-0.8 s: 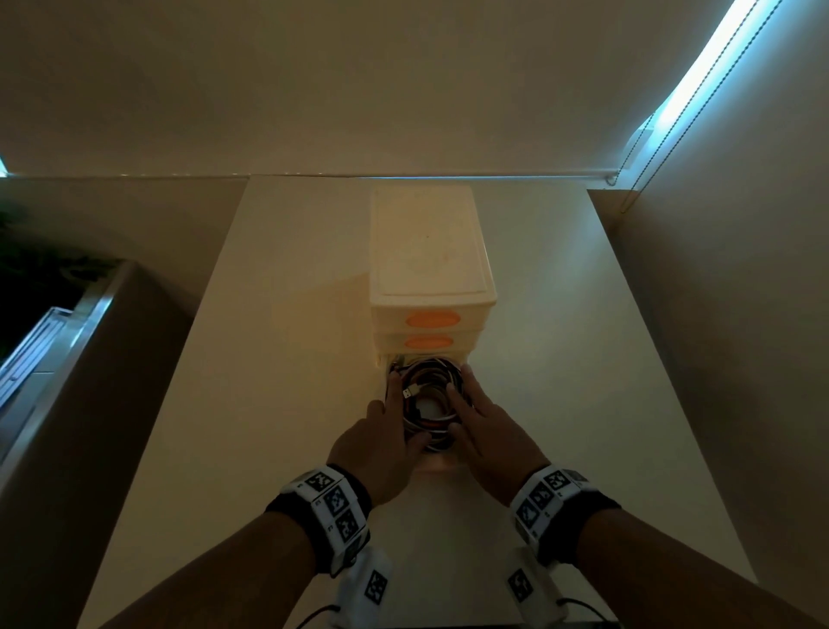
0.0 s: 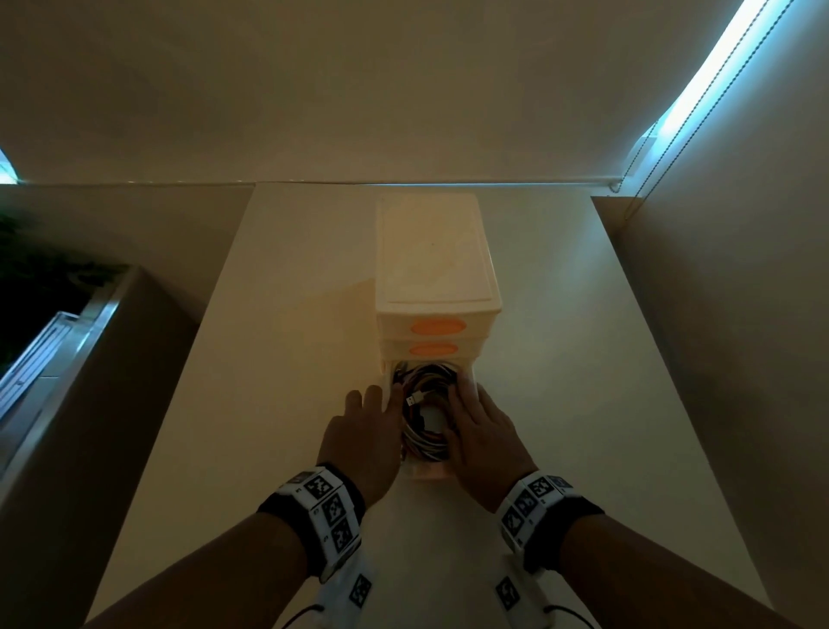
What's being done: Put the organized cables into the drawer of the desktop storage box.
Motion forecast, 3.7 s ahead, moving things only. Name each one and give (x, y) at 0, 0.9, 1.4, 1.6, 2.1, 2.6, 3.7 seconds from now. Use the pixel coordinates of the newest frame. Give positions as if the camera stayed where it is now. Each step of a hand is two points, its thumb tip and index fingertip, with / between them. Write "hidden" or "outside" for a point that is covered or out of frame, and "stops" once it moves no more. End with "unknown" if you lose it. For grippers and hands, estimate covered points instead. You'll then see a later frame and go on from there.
bundle of coiled cables: (430, 410) (433, 409) (435, 400) (432, 391) (431, 379) (431, 372) hidden
translucent plastic drawer with orange handle: (431, 429) (433, 427) (435, 418) (432, 409) (433, 393) (433, 381) (431, 364)
left hand: (394, 425)/(395, 379) (442, 475)/(409, 406) (410, 484)/(392, 422) (409, 463)/(395, 405) (421, 412)/(375, 357) (414, 390)/(387, 362) (407, 362)/(379, 357)
right hand: (446, 429)/(450, 387) (435, 459)/(451, 384) (458, 453)/(462, 402) (458, 438)/(461, 390) (454, 415)/(489, 359) (452, 393)/(470, 348) (454, 359)/(479, 350)

